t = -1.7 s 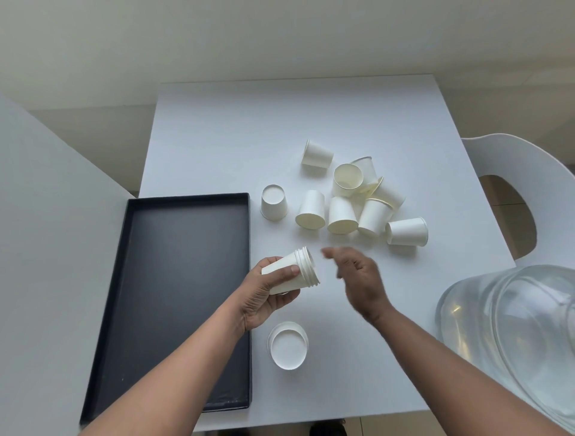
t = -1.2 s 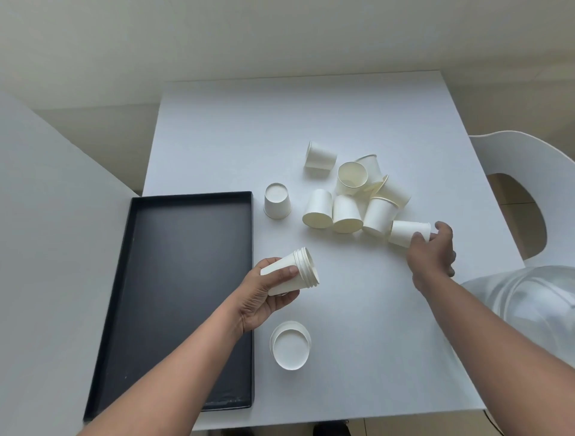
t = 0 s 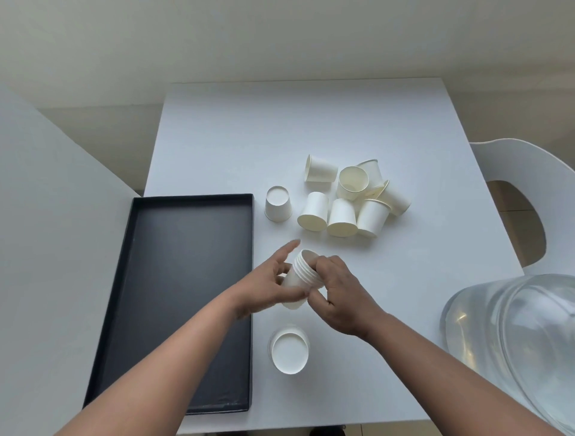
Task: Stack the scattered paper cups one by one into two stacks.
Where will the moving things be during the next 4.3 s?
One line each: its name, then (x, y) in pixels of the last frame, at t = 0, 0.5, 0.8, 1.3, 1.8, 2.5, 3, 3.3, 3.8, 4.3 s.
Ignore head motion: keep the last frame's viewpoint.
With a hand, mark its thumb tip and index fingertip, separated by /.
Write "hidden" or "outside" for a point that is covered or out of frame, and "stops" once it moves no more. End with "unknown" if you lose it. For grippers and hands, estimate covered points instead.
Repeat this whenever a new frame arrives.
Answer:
stack of white paper cups: (301, 277) (294, 267) (291, 266) (291, 266) (295, 265) (295, 266) (292, 274) (287, 275) (297, 265) (297, 265)
white paper cup: (342, 218) (342, 218) (333, 215) (299, 228) hidden hidden hidden hidden hidden hidden
white paper cup: (373, 217) (373, 217) (373, 217) (373, 217) (373, 217) (375, 256) (294, 240) (290, 251) hidden hidden
white paper cup: (314, 211) (314, 211) (314, 211) (314, 211) (314, 211) (314, 211) (314, 211) (314, 211) (314, 211) (330, 231)
left hand: (309, 292)/(301, 240) (299, 288)/(290, 255) (292, 285)/(286, 260) (297, 284)/(285, 246) (314, 279)/(297, 237) (313, 279)/(295, 241) (314, 281)/(290, 241) (307, 282)/(293, 244) (317, 283)/(288, 232) (311, 278)/(295, 235)
right hand: (310, 291)/(303, 269) (347, 230)/(345, 206) (360, 225)/(348, 216) (324, 239)/(309, 230) (313, 248)/(309, 223) (375, 250)/(378, 241) (304, 262)/(312, 269) (297, 272)/(310, 275) (327, 230)/(327, 213) (349, 231)/(337, 217)

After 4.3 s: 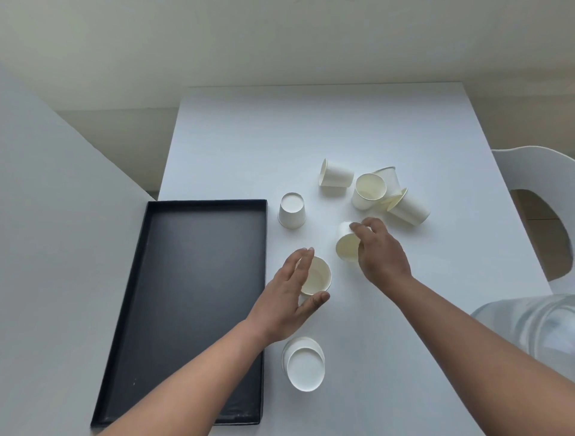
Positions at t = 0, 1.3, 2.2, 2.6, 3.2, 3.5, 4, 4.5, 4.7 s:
stack of white paper cups: (314, 276) (333, 279) (338, 263) (342, 260) (330, 232) (326, 231) (317, 217) (316, 241) (311, 247)
white paper cup: (292, 209) (298, 211) (316, 264) hidden hidden hidden hidden hidden hidden
white paper cup: (409, 208) (409, 208) (409, 208) (409, 208) (400, 204) (389, 227) (343, 250) hidden hidden
left hand: (328, 291)/(311, 245) (293, 228)/(297, 188) (326, 248)/(324, 255) (341, 289)/(348, 235) (341, 257)/(325, 224) (341, 255)/(322, 217) (342, 233)/(305, 197) (332, 254)/(298, 224) (326, 260)/(293, 230)
right hand: (367, 241)/(354, 226) (323, 295)/(331, 255) (335, 260)/(343, 250) (338, 269)/(342, 235) (394, 216)/(419, 191) (378, 238)/(401, 224) (336, 266)/(343, 236) (350, 228)/(362, 202) (366, 198)/(400, 168)

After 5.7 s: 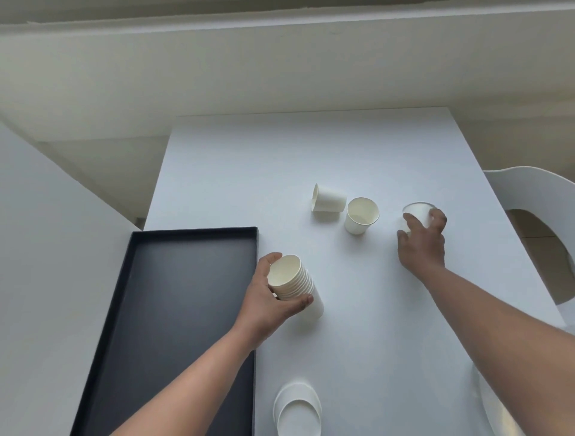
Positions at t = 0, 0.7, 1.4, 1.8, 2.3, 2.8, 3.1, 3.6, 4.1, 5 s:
stack of white paper cups: (295, 285) (301, 280) (321, 314) (315, 308) (303, 284) (303, 279) (310, 287) (304, 278) (300, 284) (300, 303)
white paper cup: (419, 217) (356, 330) hidden hidden hidden hidden hidden hidden hidden hidden
white paper cup: (360, 216) (360, 216) (360, 216) (360, 216) (364, 217) (338, 266) hidden hidden hidden hidden
white paper cup: (329, 199) (329, 199) (329, 199) (329, 199) (329, 199) (329, 199) (329, 199) (329, 199) (326, 207) (355, 276)
left hand: (311, 299)/(285, 257) (306, 283)/(285, 268) (322, 328)/(300, 299) (331, 343)/(315, 292) (317, 311)/(298, 291) (310, 302)/(290, 277) (315, 308)/(301, 267) (310, 301)/(290, 281) (310, 308)/(290, 285) (302, 329)/(284, 293)
right hand: (404, 233)/(406, 220) (354, 285)/(346, 282) (341, 282)/(348, 284) (325, 274)/(330, 288) (361, 234)/(367, 230) (340, 286)/(330, 240) (328, 300)/(297, 253) (334, 269)/(327, 204) (333, 226)/(331, 197) (373, 279)/(359, 264)

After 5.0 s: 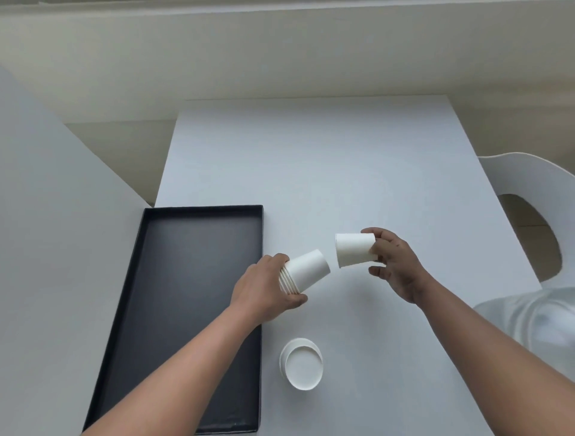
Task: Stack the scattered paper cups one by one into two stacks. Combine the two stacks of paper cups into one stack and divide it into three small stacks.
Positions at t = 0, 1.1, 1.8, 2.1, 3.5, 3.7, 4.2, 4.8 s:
stack of white paper cups: (304, 272) (286, 271) (284, 292) (290, 295) stops
stack of white paper cups: (301, 363) (301, 363) (332, 317) (334, 289) (353, 309) (355, 310) (374, 305) (369, 295)
small stack of white paper cups: hidden hidden hidden hidden hidden hidden (350, 270) (334, 330)
left hand: (305, 296)/(289, 265) (309, 287)/(284, 260) (303, 320)/(280, 283) (304, 323)/(286, 288) (382, 318)/(351, 281) (382, 315)/(351, 278) (382, 304)/(343, 259) (354, 355)/(329, 313)
right hand: (371, 251)/(359, 238) (342, 352)/(318, 291) (312, 348)/(326, 307) (313, 323)/(331, 288) (347, 332)/(347, 302) (350, 331)/(350, 306) (350, 324)/(369, 295) (346, 321)/(368, 288)

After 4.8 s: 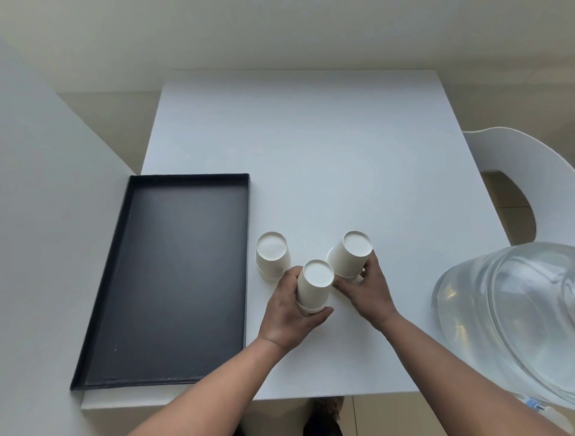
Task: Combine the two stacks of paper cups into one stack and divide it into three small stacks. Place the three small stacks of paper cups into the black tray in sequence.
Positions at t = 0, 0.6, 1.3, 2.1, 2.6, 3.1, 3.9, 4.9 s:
stack of white paper cups: (349, 255) (347, 259) (343, 267) stops
small stack of white paper cups: (314, 286) (307, 292) (310, 298) (305, 302) (307, 303) (300, 304) (209, 265) (137, 205)
left hand: (332, 308)/(310, 269) (319, 313)/(300, 281) (321, 321)/(289, 277) (318, 320)/(301, 286) (282, 285)/(255, 246) (278, 324)/(269, 287) (230, 287)/(203, 249) (151, 228)/(130, 215)
right hand: (325, 277)/(348, 247) (332, 270)/(352, 241) (299, 311)/(318, 272) (302, 320)/(316, 283) (294, 327)/(317, 285) (284, 323)/(302, 282) (216, 291)/(199, 259) (151, 227)/(145, 202)

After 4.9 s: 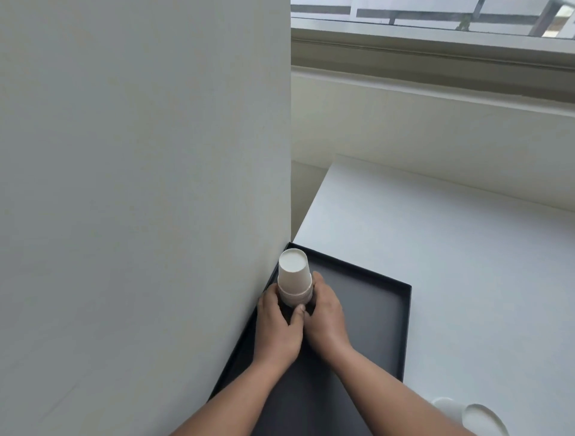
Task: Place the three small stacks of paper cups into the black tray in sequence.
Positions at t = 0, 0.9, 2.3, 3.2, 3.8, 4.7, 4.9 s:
stack of white paper cups: (467, 419) (467, 419) outside (354, 356) (298, 284) (280, 273) (280, 273)
small stack of white paper cups: (294, 278) (298, 247) stops
left hand: (300, 309)/(283, 285) (293, 287)/(289, 265) outside/(463, 410) (360, 383)/(341, 340) (302, 318)/(287, 296) (302, 329)/(281, 304) (348, 360)/(345, 337)
right hand: (300, 308)/(302, 278) (303, 284)/(312, 259) outside (355, 397)/(352, 350) (320, 329)/(307, 299) (333, 336)/(325, 305) (380, 378)/(368, 353)

